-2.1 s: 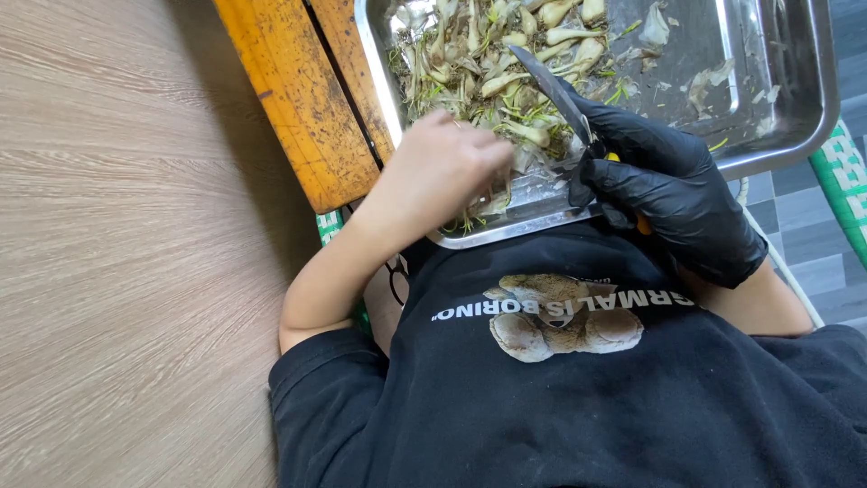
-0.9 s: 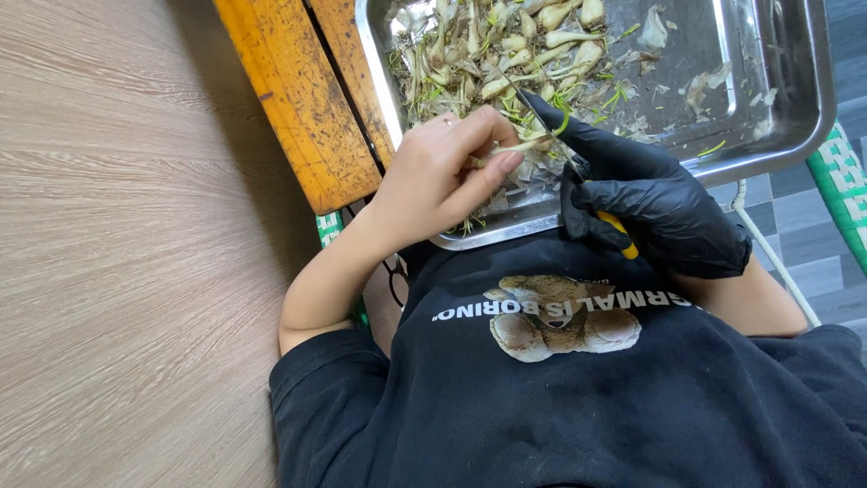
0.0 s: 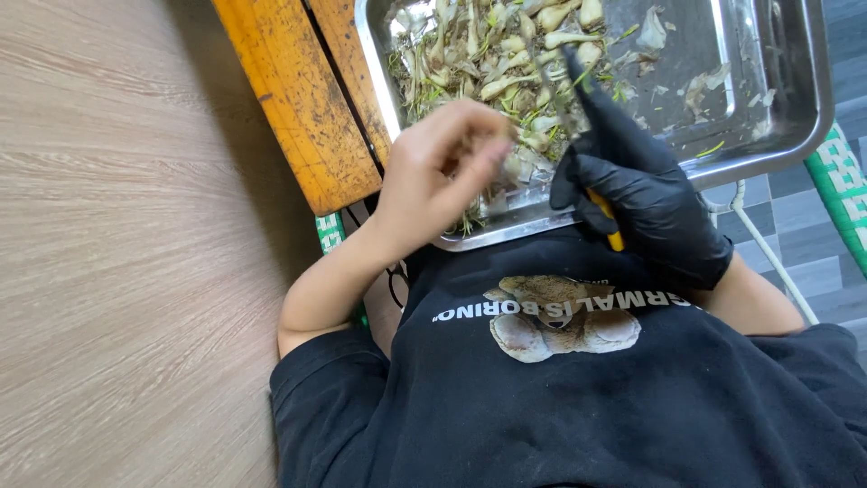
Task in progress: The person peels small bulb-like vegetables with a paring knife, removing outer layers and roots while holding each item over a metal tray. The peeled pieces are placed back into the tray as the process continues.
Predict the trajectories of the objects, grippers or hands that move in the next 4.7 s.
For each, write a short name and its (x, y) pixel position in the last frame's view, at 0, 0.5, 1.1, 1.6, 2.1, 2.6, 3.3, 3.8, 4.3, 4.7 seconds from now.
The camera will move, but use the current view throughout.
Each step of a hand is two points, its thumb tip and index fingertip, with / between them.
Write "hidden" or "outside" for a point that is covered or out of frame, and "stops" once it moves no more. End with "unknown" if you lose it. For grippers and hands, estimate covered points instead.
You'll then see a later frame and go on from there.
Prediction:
yellow-handled paring knife: (574, 142) (560, 166) (556, 171) (552, 190) (548, 184) (536, 159) (554, 198) (550, 182) (574, 173) (554, 207)
small white bulb with roots: (485, 146) (495, 117) (523, 141) (528, 160) (514, 183) (519, 174) (530, 179) stops
left hand: (500, 138)/(508, 147) (495, 122)/(490, 119) (512, 144)/(530, 124) (499, 169)/(535, 173) (514, 177)/(518, 198) (520, 163)/(512, 187) (505, 175)/(526, 182) (522, 183)/(533, 181) (522, 183)/(546, 206) (510, 181)/(538, 189)
right hand: (573, 162)/(576, 61) (563, 195)/(555, 99) (555, 203)/(544, 117) (566, 218)/(544, 169) (552, 209)/(541, 187) (543, 186)/(533, 125) (570, 228)/(541, 170) (563, 208)/(543, 188) (581, 197)/(543, 109) (558, 232)/(526, 141)

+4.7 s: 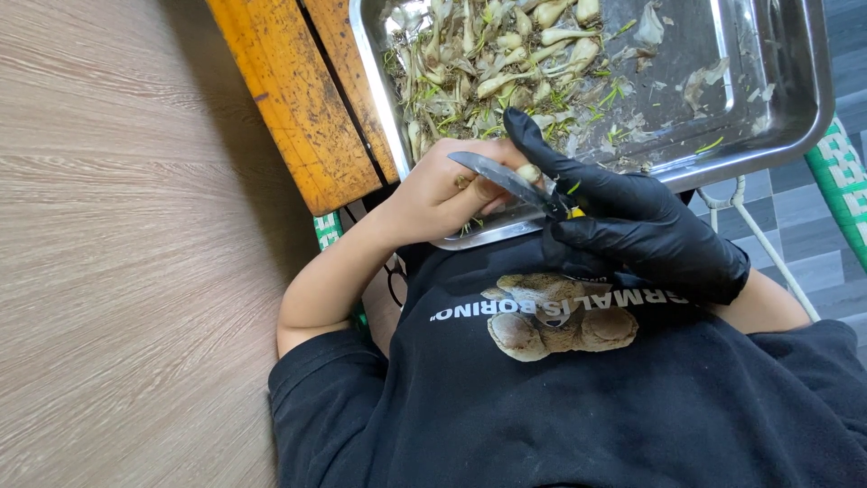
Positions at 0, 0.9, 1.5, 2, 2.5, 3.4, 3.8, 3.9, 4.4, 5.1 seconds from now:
yellow-handled paring knife: (553, 205) (578, 176) (628, 144) (651, 137) (639, 134) (630, 145) (626, 142) (627, 143) (611, 162) (593, 176)
small white bulb with roots: (527, 174) (536, 208) hidden hidden hidden hidden hidden hidden hidden hidden
small white bulb with slender stem: hidden hidden hidden hidden hidden hidden hidden hidden (537, 147) (516, 155)
left hand: (507, 180)/(536, 188) (529, 204)/(539, 217) unknown
right hand: (556, 230)/(524, 139) (575, 178)/(547, 114) (630, 150)/(567, 88) (648, 153)/(586, 87) (639, 156)/(574, 93) (626, 165)/(565, 112) (621, 164)/(563, 113) (626, 163)/(564, 115) (611, 184)/(567, 138) (597, 194)/(554, 158)

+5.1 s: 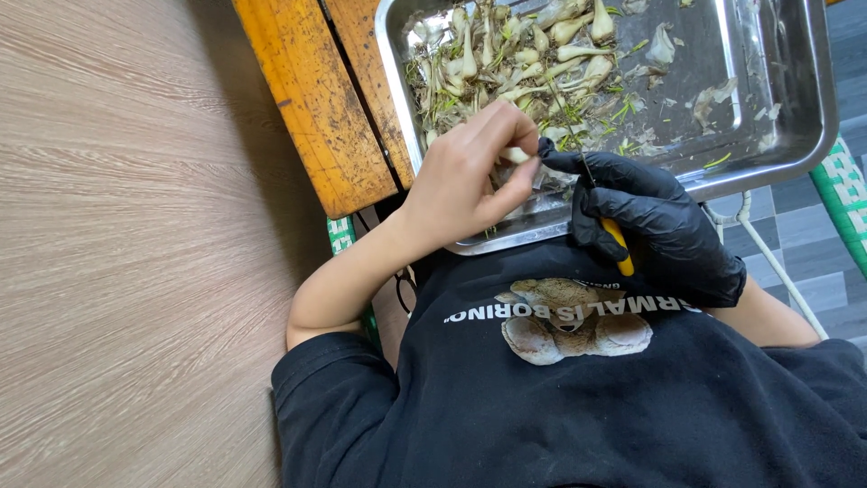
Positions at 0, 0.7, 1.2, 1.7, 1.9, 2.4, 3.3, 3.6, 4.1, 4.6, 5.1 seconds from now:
yellow-handled paring knife: (587, 176) (576, 189) (576, 187) (577, 186) (579, 180) (588, 175) (584, 189) (587, 193) (586, 188) (584, 197) (585, 210)
small white bulb with slender stem: (513, 155) (498, 129) (530, 157) (541, 162) (544, 160) (535, 140) (547, 162) (549, 164) (551, 170) (544, 176) (562, 184)
joined pair of white bulbs: hidden (540, 111) (573, 136) (578, 141) (583, 140) (596, 149) (626, 169) stops
left hand: (528, 156)/(526, 158) (521, 127)/(504, 135) (538, 164)/(540, 141) (549, 171)/(553, 151) (546, 169)/(554, 155) (533, 154)/(541, 134) (544, 171)/(549, 153) (546, 173)/(550, 156) (544, 173)/(548, 161) (540, 180)/(539, 173) (549, 195)/(556, 177)
right hand: (590, 192)/(550, 159) (581, 211)/(552, 150) (574, 220)/(550, 140) (574, 205)/(563, 169) (580, 192)/(570, 161) (585, 198)/(562, 113) (576, 219)/(562, 136) (586, 224)/(566, 120) (590, 216)/(561, 129) (582, 225)/(568, 137) (585, 238)/(566, 147)

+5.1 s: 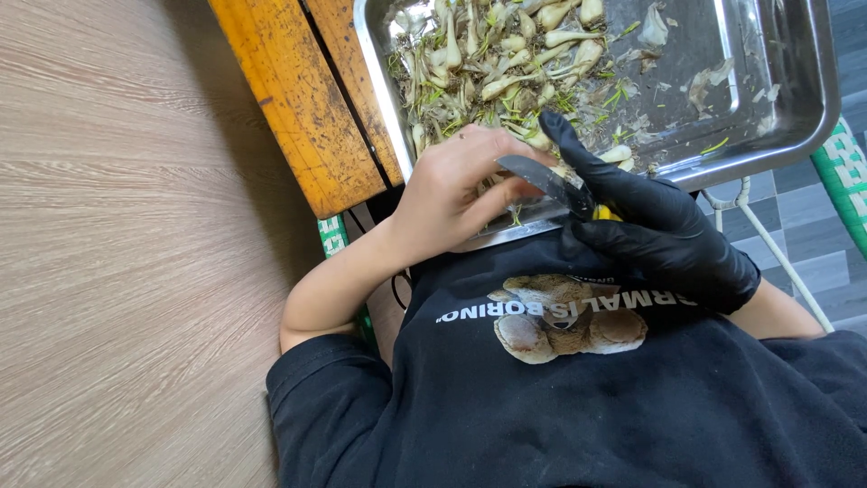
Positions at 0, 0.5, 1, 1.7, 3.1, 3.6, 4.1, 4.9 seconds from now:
yellow-handled paring knife: (577, 199) (576, 212) (569, 205) (616, 166) (611, 148) (560, 193) (575, 182) (573, 198)
small white bulb with slender stem: (553, 174) hidden hidden (524, 156) (501, 166) (483, 113) hidden hidden
left hand: (540, 185)/(547, 166) (532, 190)/(534, 186) (534, 192)/(537, 190) (522, 166)/(545, 121) (524, 172)/(554, 143) (482, 119)/(474, 101) (533, 172)/(535, 160) (534, 190)/(545, 187)
right hand: (578, 228)/(556, 135) (574, 223)/(552, 143) (569, 233)/(559, 166) (608, 177)/(613, 51) (599, 184)/(612, 87) (563, 215)/(542, 118) (571, 210)/(550, 130) (570, 221)/(546, 152)

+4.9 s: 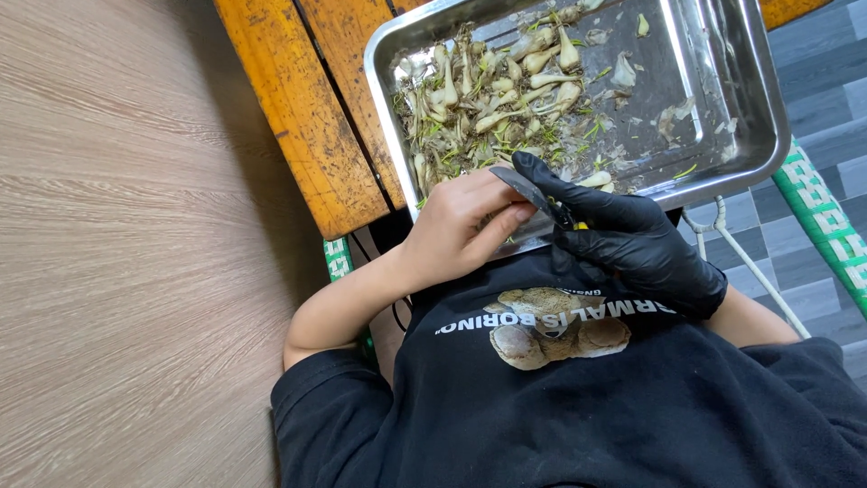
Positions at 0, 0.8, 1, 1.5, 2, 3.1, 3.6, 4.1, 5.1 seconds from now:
yellow-handled paring knife: (558, 216) (583, 177) (576, 174) (571, 184) (562, 205) (555, 218) (559, 213) (554, 202) (544, 199)
small cream bulb with green shoot: hidden hidden hidden hidden (497, 163) (515, 193) (517, 190) (532, 197) (488, 162)
left hand: (523, 208)/(533, 206) (470, 131)/(481, 123) (482, 138)/(458, 154) (497, 214)/(503, 204) (500, 174)/(502, 180) (517, 202)/(521, 190) (529, 204)/(511, 198) (536, 219)/(534, 203) (498, 164)/(489, 156)
right hand: (557, 236)/(533, 175) (582, 194)/(563, 115) (578, 199)/(552, 147) (576, 209)/(558, 168) (557, 223)/(544, 132) (553, 240)/(528, 166) (555, 239)/(530, 170) (553, 232)/(555, 207) (544, 218)/(528, 130)

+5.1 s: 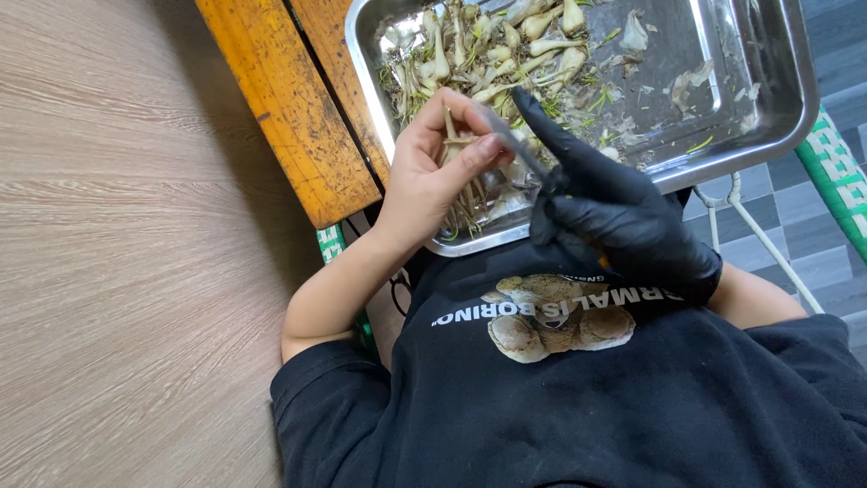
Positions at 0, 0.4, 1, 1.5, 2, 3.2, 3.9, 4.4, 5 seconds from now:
yellow-handled paring knife: (547, 180) (547, 170) (554, 175) (558, 186) (552, 195) (570, 165) (550, 213) (547, 224) (578, 152)
small white bulb with slender stem: (451, 142) (458, 151) (463, 155) (486, 174) (478, 178) hidden hidden hidden hidden
small cream bulb with green shoot: (485, 141) (509, 150) (514, 159) (529, 163) (528, 164) (524, 176) (521, 187) (525, 197) (530, 209)
left hand: (496, 143)/(486, 134) (502, 156)/(489, 144) (505, 163)/(496, 147) (520, 175)/(531, 158) (518, 177)/(525, 160) (516, 186)/(535, 173) (494, 192)/(527, 186) (514, 209)/(522, 205) (518, 207)/(545, 203)
right hand: (547, 202)/(529, 103) (551, 198)/(535, 114) (550, 203)/(528, 117) (558, 206)/(532, 116) (552, 219)/(530, 133) (570, 190)/(557, 120) (562, 234)/(537, 159) (549, 228)/(537, 168) (582, 179)/(566, 105)

